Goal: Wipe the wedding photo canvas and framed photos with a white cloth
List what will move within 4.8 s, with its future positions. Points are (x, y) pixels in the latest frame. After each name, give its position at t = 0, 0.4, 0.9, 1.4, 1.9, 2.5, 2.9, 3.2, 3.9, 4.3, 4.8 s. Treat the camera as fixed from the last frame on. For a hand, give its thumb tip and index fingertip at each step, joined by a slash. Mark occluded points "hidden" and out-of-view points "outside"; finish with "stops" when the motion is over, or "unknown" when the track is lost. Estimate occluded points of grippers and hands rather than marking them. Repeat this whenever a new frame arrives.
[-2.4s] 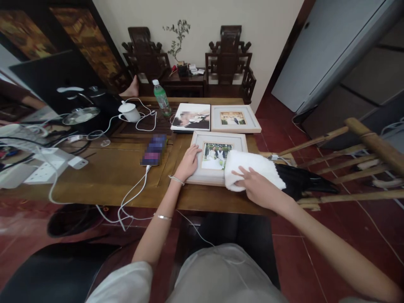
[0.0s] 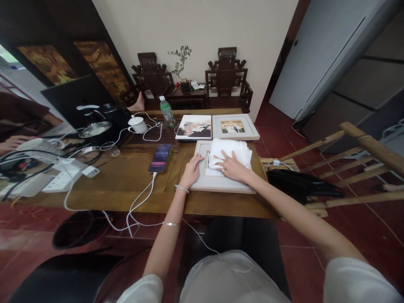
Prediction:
white cloth: (230, 155) (217, 173) (218, 153) (243, 157) (235, 165) (238, 140) (235, 159) (229, 177) (234, 166) (224, 164) (218, 164)
left hand: (198, 164)/(205, 159) (195, 157)/(198, 150) (201, 159)/(200, 150) (200, 164)/(206, 159) (198, 164)/(206, 159) (199, 165)/(206, 159) (198, 164)/(205, 159) (198, 164)/(206, 159) (198, 164)/(205, 159) (200, 162)/(203, 155) (198, 159)/(199, 150)
right hand: (220, 169)/(214, 166) (206, 188)/(199, 185) (205, 167)/(200, 164) (232, 169)/(228, 165) (227, 179)/(220, 177) (238, 154)/(223, 149) (235, 176)/(221, 173) (234, 192)/(215, 189) (234, 182)/(218, 179) (223, 180)/(208, 177) (214, 178)/(203, 178)

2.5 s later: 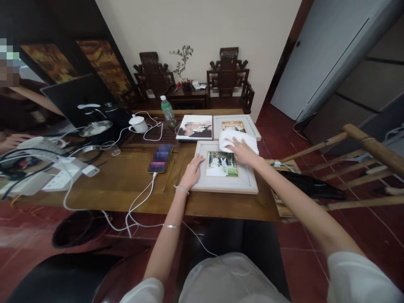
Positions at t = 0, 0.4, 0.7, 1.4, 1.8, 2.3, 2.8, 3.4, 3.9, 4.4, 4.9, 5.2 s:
white cloth: (239, 141) (236, 161) (230, 178) (235, 168) (225, 165) (219, 166) (219, 148) (255, 145) (259, 168) (257, 157) (246, 167) (243, 135)
left hand: (199, 165)/(207, 160) (199, 165)/(206, 160) (199, 165)/(206, 160) (198, 165)/(206, 159) (200, 163)/(204, 156) (198, 159)/(200, 151) (201, 164)/(201, 153) (198, 166)/(204, 155) stops
right hand: (238, 155)/(224, 150) (236, 177)/(221, 174) (234, 194)/(215, 191) (234, 183)/(218, 180) (224, 181)/(208, 178) (215, 180)/(203, 179) (211, 160)/(204, 159) (246, 157)/(239, 156) (257, 182)/(243, 179) (253, 172)/(241, 168) (246, 181)/(230, 179) (244, 153)/(228, 147)

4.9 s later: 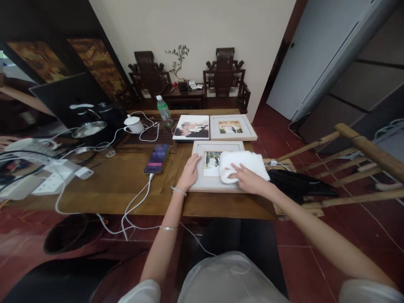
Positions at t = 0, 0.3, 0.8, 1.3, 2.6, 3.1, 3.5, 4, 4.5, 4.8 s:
white cloth: (243, 167) (239, 135) (232, 179) (236, 143) (230, 177) (233, 146) (229, 168) (217, 155) (231, 174) (249, 163)
left hand: (196, 166)/(203, 157) (200, 166)/(203, 158) (195, 166)/(202, 158) (195, 166)/(202, 158) (196, 167)/(203, 158) (197, 167)/(203, 159) (198, 164)/(203, 158) (194, 157)/(198, 153) (201, 164)/(201, 157) (202, 167)/(203, 158)
right hand: (243, 180)/(227, 179) (241, 153)/(225, 146) (235, 196)/(218, 193) (225, 155)/(221, 152) (220, 193)/(213, 191) (219, 158)/(217, 153) (217, 184)/(212, 182) (202, 168)/(199, 165) (224, 188)/(217, 190) (239, 176)/(235, 177)

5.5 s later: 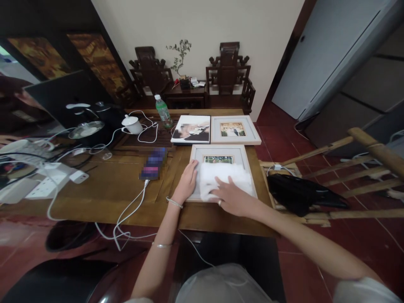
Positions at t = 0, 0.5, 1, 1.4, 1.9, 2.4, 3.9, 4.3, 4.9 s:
white cloth: (223, 181) (249, 182) (247, 183) (249, 183) (247, 196) stops
framed garden wedding photo: (219, 172) (218, 172) (214, 176) (193, 180) (186, 154) (247, 146) (238, 121) (236, 123) (234, 125)
left hand: (196, 171)/(199, 161) (197, 172)/(191, 159) (192, 184)/(193, 184) (166, 196)/(164, 193) (149, 177)/(146, 176) (211, 145)/(216, 145) (222, 140)/(221, 142) stops
right hand: (218, 198)/(209, 198) (240, 198)/(234, 197) (245, 200)/(239, 200) (250, 202)/(243, 200) (263, 189)/(249, 188) (281, 171)/(282, 168) (260, 127)/(261, 122) (257, 132)/(256, 125) (255, 132)/(255, 131)

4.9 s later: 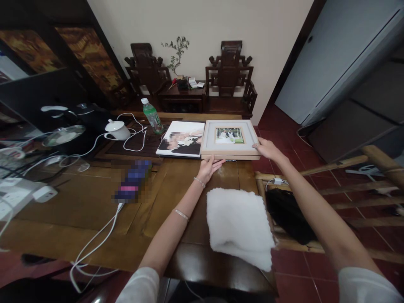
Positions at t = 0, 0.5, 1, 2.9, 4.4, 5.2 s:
white cloth: (239, 225) (239, 225) (239, 208) hidden (232, 185) (234, 186)
white wedding couple portrait canvas: (182, 138) (182, 138) (182, 138) (162, 173) (199, 195) (203, 194)
left hand: (215, 154)/(216, 158) (208, 162)/(209, 162) (181, 153)/(182, 154) (138, 187)/(139, 181) (178, 185)/(179, 184) (185, 196)/(182, 178)
right hand: (254, 146)/(253, 144) (247, 184)/(243, 174) (226, 236)/(222, 227) unknown

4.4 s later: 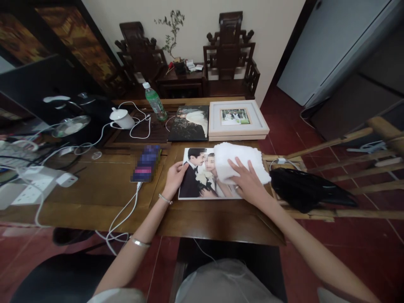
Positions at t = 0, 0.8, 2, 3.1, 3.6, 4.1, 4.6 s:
white cloth: (241, 163) (242, 164) (237, 155) (244, 181) (241, 164) (244, 182) (240, 160)
left hand: (191, 164)/(190, 164) (198, 173)/(193, 158) (199, 181)/(198, 167) (195, 177)/(199, 167) stops
right hand: (240, 186)/(226, 182) (236, 185)/(227, 183) (234, 170)/(226, 164) (243, 202)/(232, 200) (237, 179)/(229, 174) (241, 204)/(230, 202) (237, 175)/(229, 168)

